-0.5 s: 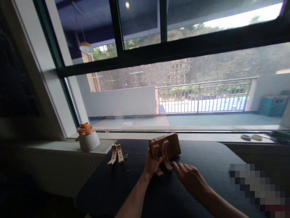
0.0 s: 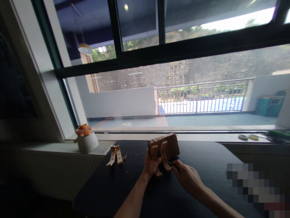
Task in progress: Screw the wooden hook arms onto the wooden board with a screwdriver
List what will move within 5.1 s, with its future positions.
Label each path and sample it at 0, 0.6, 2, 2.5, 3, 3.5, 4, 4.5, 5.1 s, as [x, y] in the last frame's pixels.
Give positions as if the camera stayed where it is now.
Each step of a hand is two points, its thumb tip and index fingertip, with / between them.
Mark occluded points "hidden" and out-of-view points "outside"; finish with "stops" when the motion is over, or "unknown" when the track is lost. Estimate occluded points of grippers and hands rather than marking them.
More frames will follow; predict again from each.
black-handled screwdriver: [172, 164] [171, 163] [177, 169] [175, 170] [174, 169] [172, 170] [171, 169] stops
right hand: [174, 166]/[173, 167] [183, 171]/[174, 169] [181, 174]/[176, 168] [179, 173]/[174, 168] [178, 172]/[173, 167] [175, 173]/[171, 170] [180, 174]/[172, 172] [174, 170]/[173, 173] [177, 172]/[173, 175]

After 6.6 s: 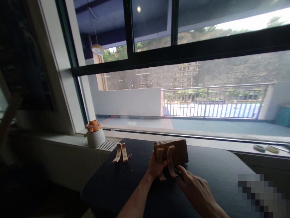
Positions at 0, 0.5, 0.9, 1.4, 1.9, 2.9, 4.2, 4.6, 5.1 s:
right hand: [183, 177]/[177, 171] [181, 175]/[176, 173] [181, 177]/[177, 168] [181, 175]/[179, 176] [186, 181]/[179, 166] [186, 179]/[179, 169] [185, 176]/[180, 178] [182, 173]/[179, 169] [189, 180]/[178, 172]

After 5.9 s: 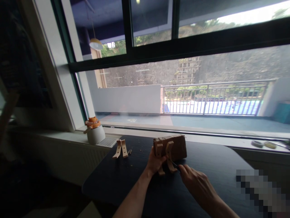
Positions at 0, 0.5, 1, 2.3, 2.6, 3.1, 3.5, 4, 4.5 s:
black-handled screwdriver: [176, 165] [178, 164] [177, 165] [174, 170] [174, 170] [180, 172] [184, 170] [180, 169] [179, 168]
right hand: [188, 173]/[180, 172] [181, 166]/[181, 170] [187, 173]/[178, 172] [173, 171]/[172, 171] [173, 170]/[172, 171] [180, 176]/[179, 170] [186, 173]/[182, 167] [183, 173]/[178, 167] [181, 169]/[177, 168]

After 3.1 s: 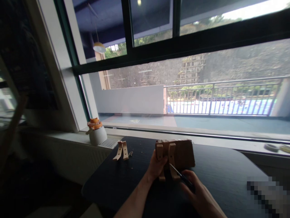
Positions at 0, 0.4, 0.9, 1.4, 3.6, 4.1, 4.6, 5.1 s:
wooden board with attached hook arms: [175, 154] [175, 154] [173, 154] [173, 152] [172, 167] stops
black-handled screwdriver: [182, 176] [187, 174] [182, 174] [182, 172] hidden hidden [201, 160] [208, 160]
curved wooden hook arm: [119, 152] [119, 152] [119, 152] [119, 152] [119, 152] [117, 150] [155, 142] [187, 160]
left hand: [169, 157]/[164, 149] [171, 160]/[163, 150] [170, 160]/[164, 151] [170, 159]/[163, 150] [129, 152]/[130, 148] [116, 157]/[119, 156] [142, 142]/[148, 140] [169, 154]/[177, 154]
right hand: [183, 181]/[181, 174] [189, 178]/[185, 171] [186, 178]/[180, 171] [183, 173]/[180, 171] unknown

